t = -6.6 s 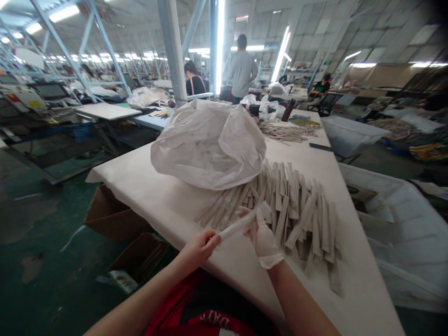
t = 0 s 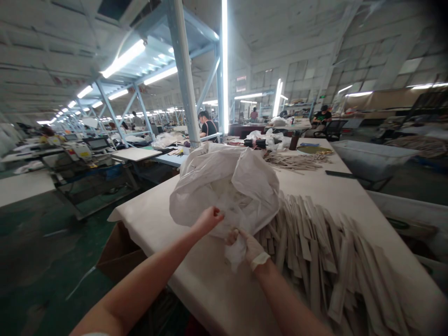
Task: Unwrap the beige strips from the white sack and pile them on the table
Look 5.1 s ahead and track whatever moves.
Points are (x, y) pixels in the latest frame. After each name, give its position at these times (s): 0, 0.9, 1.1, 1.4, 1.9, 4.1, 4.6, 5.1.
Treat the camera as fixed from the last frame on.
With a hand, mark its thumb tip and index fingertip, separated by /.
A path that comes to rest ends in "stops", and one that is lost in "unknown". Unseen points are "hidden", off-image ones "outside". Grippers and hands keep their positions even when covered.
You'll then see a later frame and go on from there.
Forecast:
bunch of thin white wrappers: (235, 251) (239, 253) (239, 254) (240, 254) (238, 259) hidden (264, 301) (262, 300)
left hand: (226, 217)/(221, 211) (234, 202)/(233, 203) (232, 216)/(233, 216) (233, 231)/(237, 234) (232, 238)/(238, 240) (232, 256)/(233, 257) (251, 286)/(265, 281) (256, 275)/(264, 272)

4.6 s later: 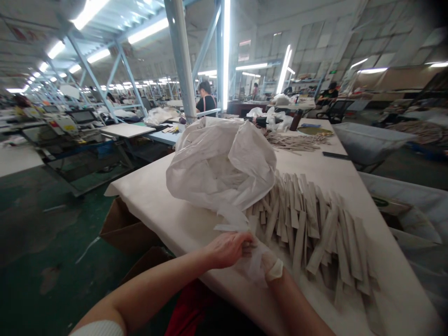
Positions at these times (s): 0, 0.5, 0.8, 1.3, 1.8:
bunch of thin white wrappers: (252, 259) (250, 258) (268, 261) (278, 237) (265, 244)
left hand: (242, 248)/(254, 244) (246, 240)/(253, 237) (238, 217)/(244, 216) (231, 178)/(231, 180) (265, 247)/(261, 247)

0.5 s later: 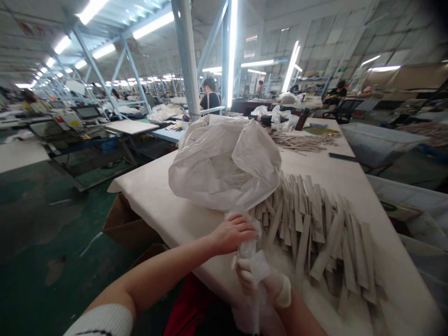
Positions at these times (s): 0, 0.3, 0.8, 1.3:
bunch of thin white wrappers: (252, 261) (271, 266) (281, 241) (267, 248)
left hand: (248, 242)/(255, 239) (240, 218)/(246, 218) (234, 178)/(233, 180) (267, 251)/(263, 251)
right hand: (238, 263)/(236, 268) (276, 247)/(277, 240) (280, 229)/(277, 225) unknown

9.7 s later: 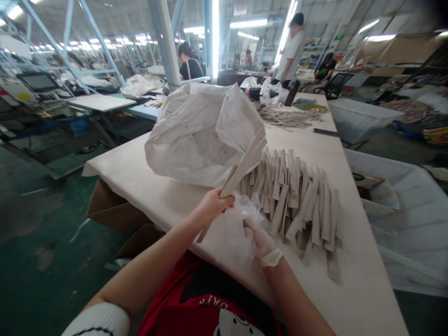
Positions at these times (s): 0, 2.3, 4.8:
bunch of thin white wrappers: (246, 224) (261, 207) (237, 249)
small bunch of beige strips: (233, 181) (200, 224) (231, 184)
left hand: (235, 196)/(231, 198) (199, 234)/(197, 235) (228, 199)/(223, 198)
right hand: (241, 215)/(242, 225) (265, 193)/(261, 203) (230, 231)/(227, 233)

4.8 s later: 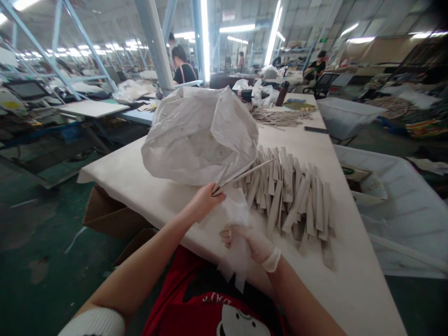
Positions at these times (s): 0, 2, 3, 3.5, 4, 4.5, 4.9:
bunch of thin white wrappers: (237, 245) (259, 204) (247, 208) (253, 211) (239, 226) (242, 235) (269, 211)
small bunch of beige strips: (227, 183) (213, 222) (225, 212) (214, 209) (218, 226) (218, 200) (218, 195)
left hand: (226, 197)/(221, 197) (210, 231)/(210, 231) (221, 221)/(217, 224) (216, 212)/(214, 218) (236, 207)/(232, 215) (236, 191)/(232, 194) (234, 202)/(228, 207)
right hand: (229, 228)/(226, 230) (260, 195)/(260, 201) (239, 202)/(241, 216) (245, 203)/(243, 209) (237, 216)/(235, 214) (235, 225)/(232, 226) (263, 204)/(258, 207)

